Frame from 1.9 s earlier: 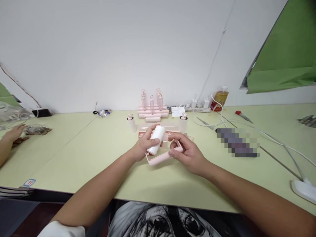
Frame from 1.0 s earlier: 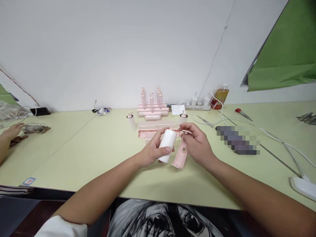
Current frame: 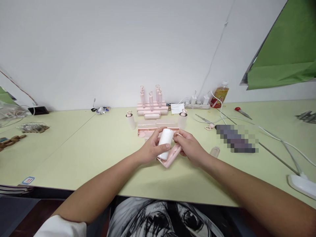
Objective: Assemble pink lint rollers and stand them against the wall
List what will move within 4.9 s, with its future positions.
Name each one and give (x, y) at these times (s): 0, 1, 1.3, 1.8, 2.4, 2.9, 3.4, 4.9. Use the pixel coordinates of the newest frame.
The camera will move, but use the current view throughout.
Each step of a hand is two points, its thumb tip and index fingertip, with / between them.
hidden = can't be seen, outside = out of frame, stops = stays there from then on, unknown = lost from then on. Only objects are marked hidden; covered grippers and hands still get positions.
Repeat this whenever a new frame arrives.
white lint roll: (165, 144) (162, 145) (161, 145) (163, 147) (161, 147) (160, 144) (160, 144) (155, 135)
pink roller frame: (172, 155) (166, 155) (165, 154) (165, 155) (164, 155) (163, 153) (164, 150) (160, 143)
left hand: (172, 146)/(169, 130) (163, 154)/(170, 132) (159, 155)/(169, 134) (166, 150)/(173, 137) (169, 151)/(172, 150) (168, 148)/(167, 149) (169, 148)/(166, 143) (164, 136)/(162, 132)
right hand: (174, 139)/(176, 139) (172, 148)/(164, 146) (171, 141)/(166, 148) (169, 142)/(166, 152) (167, 146)/(167, 152) (165, 145)/(169, 149) (164, 146)/(165, 147) unknown

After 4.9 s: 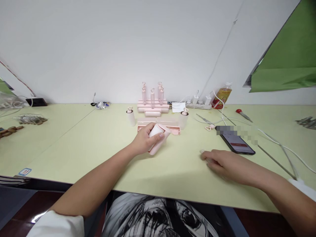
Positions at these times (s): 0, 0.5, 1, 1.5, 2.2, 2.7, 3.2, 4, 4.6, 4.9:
white lint roll: (155, 133) (149, 129) (150, 131) (151, 131) (152, 133) (154, 135) (149, 132) (147, 130) stops
pink roller frame: (160, 141) (154, 134) (156, 136) (156, 136) (158, 139) (160, 140) (157, 134) (154, 131) (152, 130) (152, 130)
translucent roller handle: hidden (165, 138) (173, 139) (174, 139) (174, 142) (174, 143) (176, 136) (173, 131) stops
pink heart-loop cap: (210, 127) (210, 127) (210, 127) (210, 127) (210, 127) (210, 127) (198, 116) (197, 134) (187, 127) (187, 128)
left hand: (164, 134)/(162, 130) (156, 122)/(153, 126) (157, 124)/(155, 128) (158, 124)/(156, 128) (160, 131)/(157, 129) (163, 133)/(159, 131) (159, 127)/(155, 126) (155, 123)/(152, 121) stops

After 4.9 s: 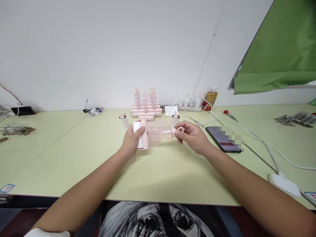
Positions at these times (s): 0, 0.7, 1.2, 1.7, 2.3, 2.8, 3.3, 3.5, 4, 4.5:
white lint roll: (138, 134) (142, 137) (142, 137) (143, 137) (151, 127) (154, 128) (155, 127) (154, 128) (150, 131) (148, 133)
pink roller frame: (145, 134) (149, 139) (149, 139) (150, 138) (159, 128) (162, 128) (163, 127) (162, 128) (158, 131) (154, 133)
translucent roller handle: (160, 133) (164, 140) (164, 139) (165, 139) (173, 129) (175, 129) (176, 128) (176, 129) (172, 132) (167, 135)
pink heart-loop cap: (177, 131) (183, 143) (182, 143) (182, 141) (189, 131) (191, 130) (193, 129) (192, 130) (187, 133) (181, 136)
clear roller cover: (154, 143) (154, 143) (154, 143) (154, 143) (154, 143) (147, 134) (140, 126) (137, 125) (145, 132) (145, 133)
left hand: (146, 126)/(143, 125) (151, 131)/(148, 129) (151, 131)/(147, 130) (151, 130)/(148, 128) (135, 125)/(130, 114) (148, 141)/(151, 136) (144, 131)/(142, 123) (139, 123)/(136, 119) (149, 132)/(146, 122) (152, 134)/(149, 123)
right hand: (175, 131)/(174, 130) (182, 134)/(172, 143) (181, 137)/(178, 144) (180, 134)/(178, 143) (188, 128)/(183, 130) (191, 125)/(185, 127) (192, 124)/(186, 127) (191, 125)/(186, 128) (186, 129)/(181, 132) (180, 133)/(174, 135)

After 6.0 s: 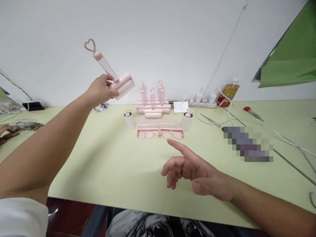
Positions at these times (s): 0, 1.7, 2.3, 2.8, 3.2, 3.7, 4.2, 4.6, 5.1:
white lint roll: (124, 88) (122, 105) (121, 105) stops
pink roller frame: (121, 82) (122, 100) (118, 102) stops
translucent roller handle: (107, 68) (117, 93) stops
pink heart-loop cap: (93, 49) (114, 86) stops
clear roller cover: (125, 89) (122, 106) (121, 106) stops
pink heart-loop cap: (128, 113) (128, 113) (128, 113) (128, 113) (126, 114) (119, 110) (121, 120) (123, 129) (123, 129)
left hand: (118, 94)/(115, 82) (120, 107)/(113, 100) (125, 94)/(123, 87) (130, 111)/(128, 109) (129, 113)/(130, 113) (121, 110)/(122, 114) (124, 127)/(122, 127) (130, 115)/(127, 117) (120, 95)/(117, 99)
right hand: (197, 186)/(168, 140) (176, 166)/(162, 153) (170, 169)/(159, 157) (167, 175)/(158, 163) (168, 174)/(159, 163) (168, 175)/(159, 164) (169, 177)/(159, 165) stops

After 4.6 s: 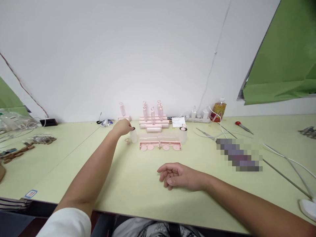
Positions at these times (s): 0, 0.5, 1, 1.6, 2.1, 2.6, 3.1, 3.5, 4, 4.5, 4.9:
translucent roller handle: hidden (129, 118) (135, 137) stops
white lint roll: (133, 136) (133, 136) (133, 136) (133, 134) (133, 113) (176, 150) (173, 154) (173, 155) (171, 156) (171, 157) (170, 160)
pink round end plug: (151, 147) (151, 147) (151, 147) (151, 147) (151, 147) hidden hidden hidden hidden (156, 150) (158, 151)
left hand: (134, 129)/(131, 130) (126, 113)/(124, 116) (133, 130)/(131, 136) (131, 131)/(132, 131) (129, 113)/(127, 115) (157, 149)/(157, 146) (155, 152)/(153, 149) (156, 157)/(154, 160) (154, 164)/(154, 159) (160, 152)/(152, 153) (160, 150)/(150, 152)
right hand: (168, 184)/(159, 174) (167, 184)/(159, 173) (167, 183)/(158, 173) (167, 184)/(158, 174) (166, 175)/(160, 160) (173, 152)/(171, 147) (170, 158)/(167, 148) (170, 159)/(166, 149) (169, 161)/(165, 150) (168, 163)/(164, 152) (168, 167)/(163, 155)

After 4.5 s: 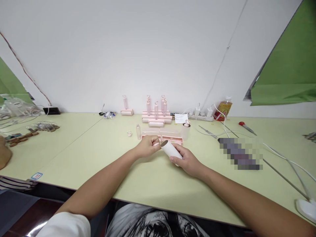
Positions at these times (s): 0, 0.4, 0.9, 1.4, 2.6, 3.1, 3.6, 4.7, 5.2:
white lint roll: (172, 151) (171, 154) (172, 157) (172, 157) (173, 152) (177, 150) (177, 154) (176, 158) (176, 158)
pink round end plug: (158, 144) (160, 144) (161, 148) (160, 148) (164, 143) (171, 137) (170, 141) (170, 146) (170, 145)
left hand: (161, 146)/(153, 146) (162, 144)/(152, 145) (168, 156)/(156, 149) (168, 157)/(158, 149) (169, 156)/(164, 142) (169, 151)/(164, 133) (169, 154)/(167, 136) (166, 153)/(166, 142) (148, 152)/(148, 147)
right hand: (169, 157)/(165, 146) (168, 160)/(164, 149) (168, 164)/(163, 154) (169, 164)/(163, 153) (171, 158)/(166, 150) (175, 150)/(169, 144) (175, 150)/(169, 144) (171, 155)/(168, 143) (171, 154)/(169, 142)

